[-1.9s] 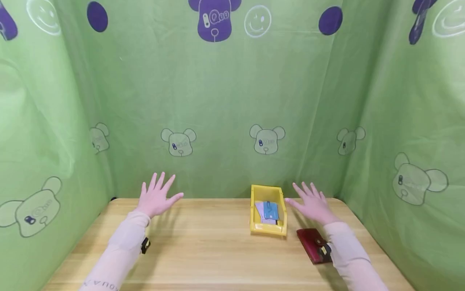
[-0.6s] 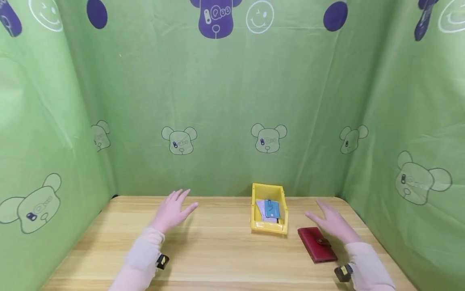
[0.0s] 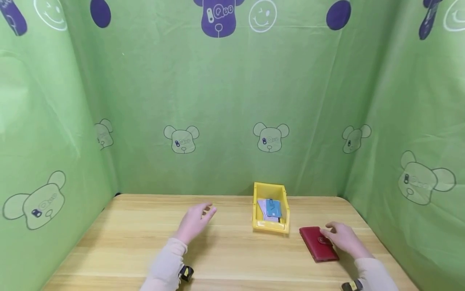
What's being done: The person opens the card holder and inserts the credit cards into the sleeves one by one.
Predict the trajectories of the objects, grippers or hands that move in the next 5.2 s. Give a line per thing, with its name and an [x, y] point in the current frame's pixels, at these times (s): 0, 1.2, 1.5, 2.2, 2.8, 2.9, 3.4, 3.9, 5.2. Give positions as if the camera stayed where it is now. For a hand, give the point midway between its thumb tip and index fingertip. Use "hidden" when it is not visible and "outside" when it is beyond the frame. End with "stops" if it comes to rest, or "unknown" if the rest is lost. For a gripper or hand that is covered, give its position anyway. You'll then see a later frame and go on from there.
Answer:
red card holder: [319, 243] [305, 250] [299, 251] [290, 253] [281, 254] [278, 254] [254, 254] [236, 254] [231, 253]
left hand: [226, 205] [256, 221] [268, 227] [281, 239] [276, 240] [273, 241] [253, 240] [236, 239] [235, 244]
right hand: [334, 226] [317, 239] [312, 241] [303, 244] [295, 245] [293, 245] [271, 248] [254, 247] [247, 249]

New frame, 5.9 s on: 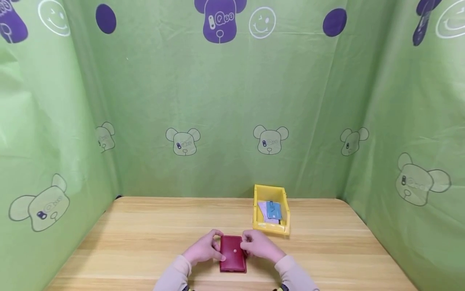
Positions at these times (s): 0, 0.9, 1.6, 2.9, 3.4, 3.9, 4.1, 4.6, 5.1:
red card holder: [232, 254] [232, 254] [232, 253] [226, 254] [220, 254] stops
left hand: [235, 245] [235, 245] [238, 244] [223, 229] [212, 247] [212, 252] stops

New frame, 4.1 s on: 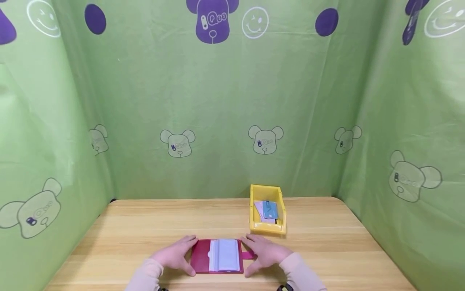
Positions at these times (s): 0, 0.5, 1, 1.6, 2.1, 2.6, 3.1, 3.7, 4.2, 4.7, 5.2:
light blue VIP card: [270, 210] [268, 212] [267, 213] [266, 212] [263, 210] [261, 210] [261, 210] [260, 208] [260, 209] [262, 209] [268, 205]
right hand: [254, 251] [268, 210] [272, 197] [274, 195] [276, 194] [276, 195] [277, 196] [273, 201] [274, 203] [278, 201] [282, 198]

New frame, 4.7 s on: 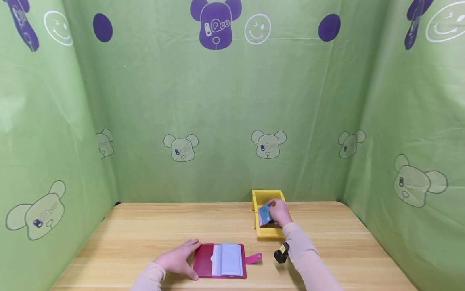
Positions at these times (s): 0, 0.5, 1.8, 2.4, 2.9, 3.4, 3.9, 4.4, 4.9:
light blue VIP card: [265, 213] [271, 210] [250, 232] [243, 242] [242, 242] [240, 243] [239, 245] [232, 236] [219, 229]
right hand: [281, 206] [285, 203] [265, 227] [258, 236] [257, 236] [255, 237] [255, 239] [258, 227] [254, 246]

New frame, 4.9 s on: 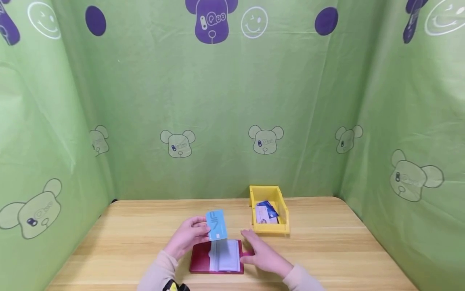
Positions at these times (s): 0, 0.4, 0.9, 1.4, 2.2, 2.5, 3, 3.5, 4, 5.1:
light blue VIP card: [217, 226] [213, 233] [209, 246] [209, 252] [217, 254] [222, 254] [226, 255] [228, 255] [228, 254] [215, 251]
left hand: [222, 223] [219, 229] [215, 236] [216, 242] [222, 247] [227, 246] [231, 248] [232, 249] [240, 247] [225, 242]
right hand: [252, 242] [249, 249] [250, 255] [250, 256] unknown

